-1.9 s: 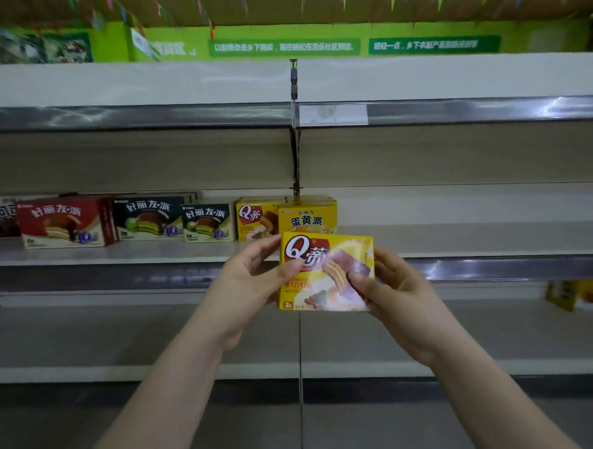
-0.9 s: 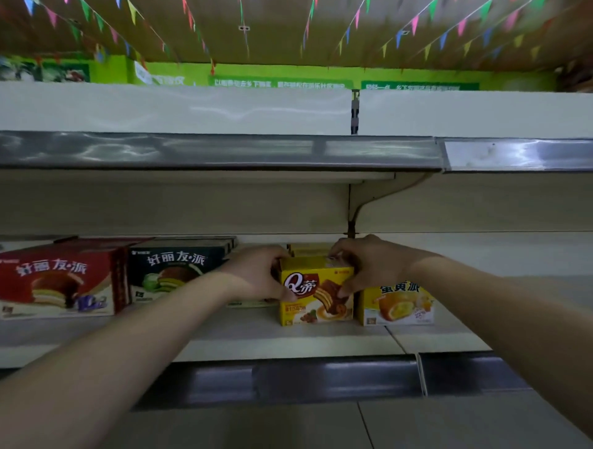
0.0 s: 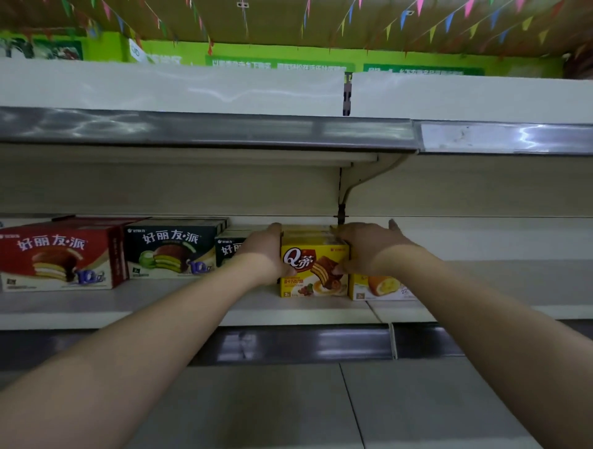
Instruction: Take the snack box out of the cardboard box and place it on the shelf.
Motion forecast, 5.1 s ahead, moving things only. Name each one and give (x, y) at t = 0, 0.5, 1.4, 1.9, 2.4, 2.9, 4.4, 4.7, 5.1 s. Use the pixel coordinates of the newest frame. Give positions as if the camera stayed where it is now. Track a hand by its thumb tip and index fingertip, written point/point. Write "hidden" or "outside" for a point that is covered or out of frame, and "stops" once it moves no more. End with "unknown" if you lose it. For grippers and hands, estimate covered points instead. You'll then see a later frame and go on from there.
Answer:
left hand: (295, 273)/(283, 232) (209, 343)/(216, 339) unknown
right hand: (333, 268)/(331, 224) (226, 323)/(236, 321) unknown

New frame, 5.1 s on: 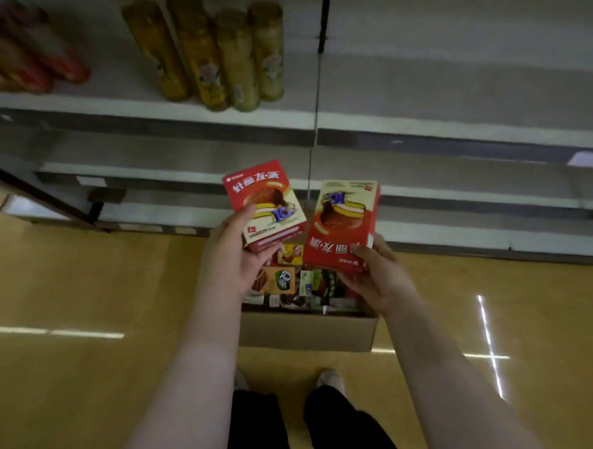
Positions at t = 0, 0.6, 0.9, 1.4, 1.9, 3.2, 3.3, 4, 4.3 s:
small red choco pie box: (265, 206) (264, 186) (265, 173) (359, 42) hidden hidden hidden hidden hidden
larger red choco pie box: (343, 226) (318, 94) (317, 63) outside hidden outside outside outside outside
left hand: (259, 210)/(256, 217) (243, 121)/(262, 142) (225, 94)/(271, 112) outside unknown
right hand: (349, 246)/(356, 237) (366, 175)/(366, 104) (347, 170)/(335, 101) outside/(509, 49) unknown

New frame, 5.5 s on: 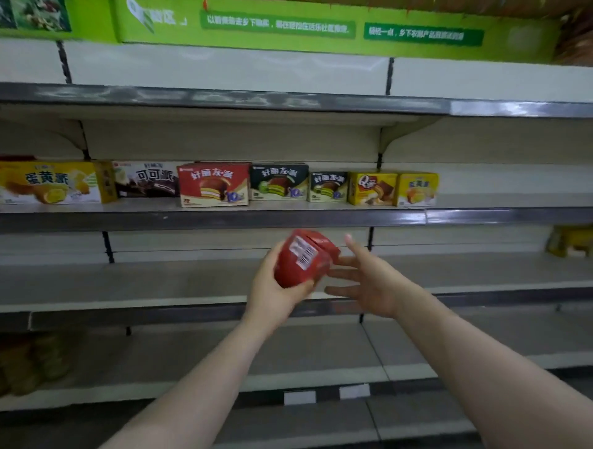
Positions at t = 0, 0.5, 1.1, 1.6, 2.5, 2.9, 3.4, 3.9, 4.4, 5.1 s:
small red choco pie box: (306, 259) (373, 270) (371, 240) (368, 178) (487, 188) (458, 186) (430, 179) (429, 178) (452, 175) hidden
left hand: (312, 280)/(289, 237) (360, 280)/(329, 243) (367, 240)/(338, 211) (362, 177)/(356, 164) (477, 194)/(469, 187) (450, 196)/(443, 168) (445, 191)/(441, 191) (440, 192)/(439, 194) (454, 182)/(450, 181) (269, 321)/(257, 326)
right hand: (338, 238)/(327, 264) (396, 270)/(385, 262) (391, 234)/(378, 234) (383, 169)/(374, 173) (495, 182)/(487, 177) (467, 185)/(464, 174) (434, 179)/(435, 173) (432, 183)/(440, 183) (455, 177)/(462, 175) (266, 295)/(258, 293)

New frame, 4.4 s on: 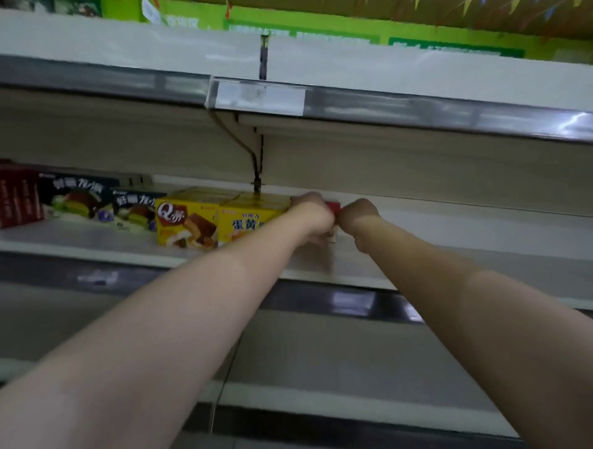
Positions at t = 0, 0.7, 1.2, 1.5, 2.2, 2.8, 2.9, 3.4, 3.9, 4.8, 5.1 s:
left hand: (325, 226)/(326, 222) outside unknown
right hand: (334, 217)/(339, 217) outside outside outside outside outside outside outside outside outside outside

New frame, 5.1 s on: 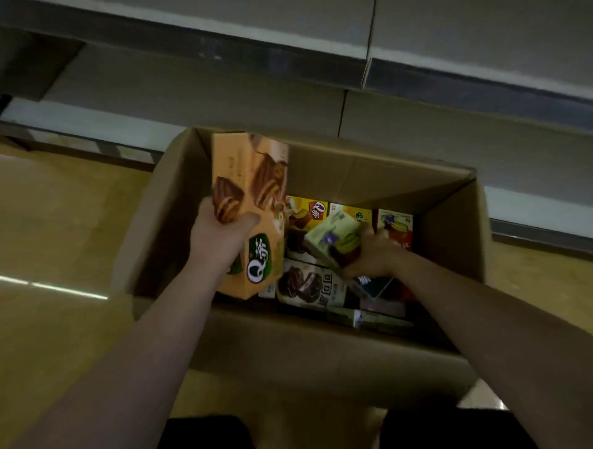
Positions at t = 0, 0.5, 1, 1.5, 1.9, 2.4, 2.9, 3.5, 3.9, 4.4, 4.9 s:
long orange Q cake box: (250, 215) (289, 166) hidden hidden hidden hidden hidden hidden hidden hidden hidden

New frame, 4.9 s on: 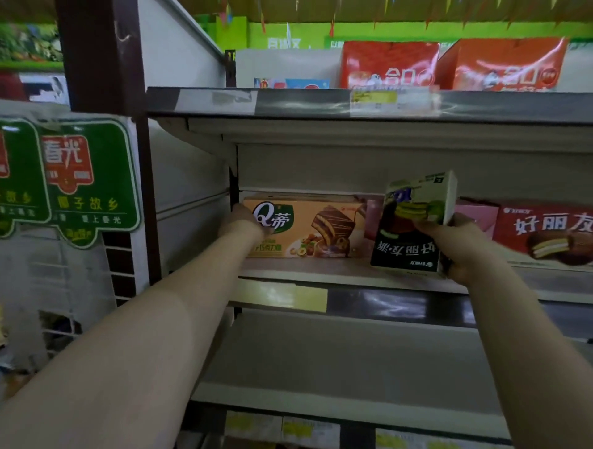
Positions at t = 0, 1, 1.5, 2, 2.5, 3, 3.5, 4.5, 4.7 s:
long orange Q cake box: (301, 229) (320, 227) (386, 280) hidden hidden hidden hidden hidden hidden
dark green matcha pie box: (413, 223) (432, 224) outside hidden hidden hidden hidden outside outside
left hand: (275, 229)/(252, 216) (378, 199)/(352, 217) outside unknown
right hand: (412, 218)/(421, 216) (434, 225)/(430, 225) outside unknown

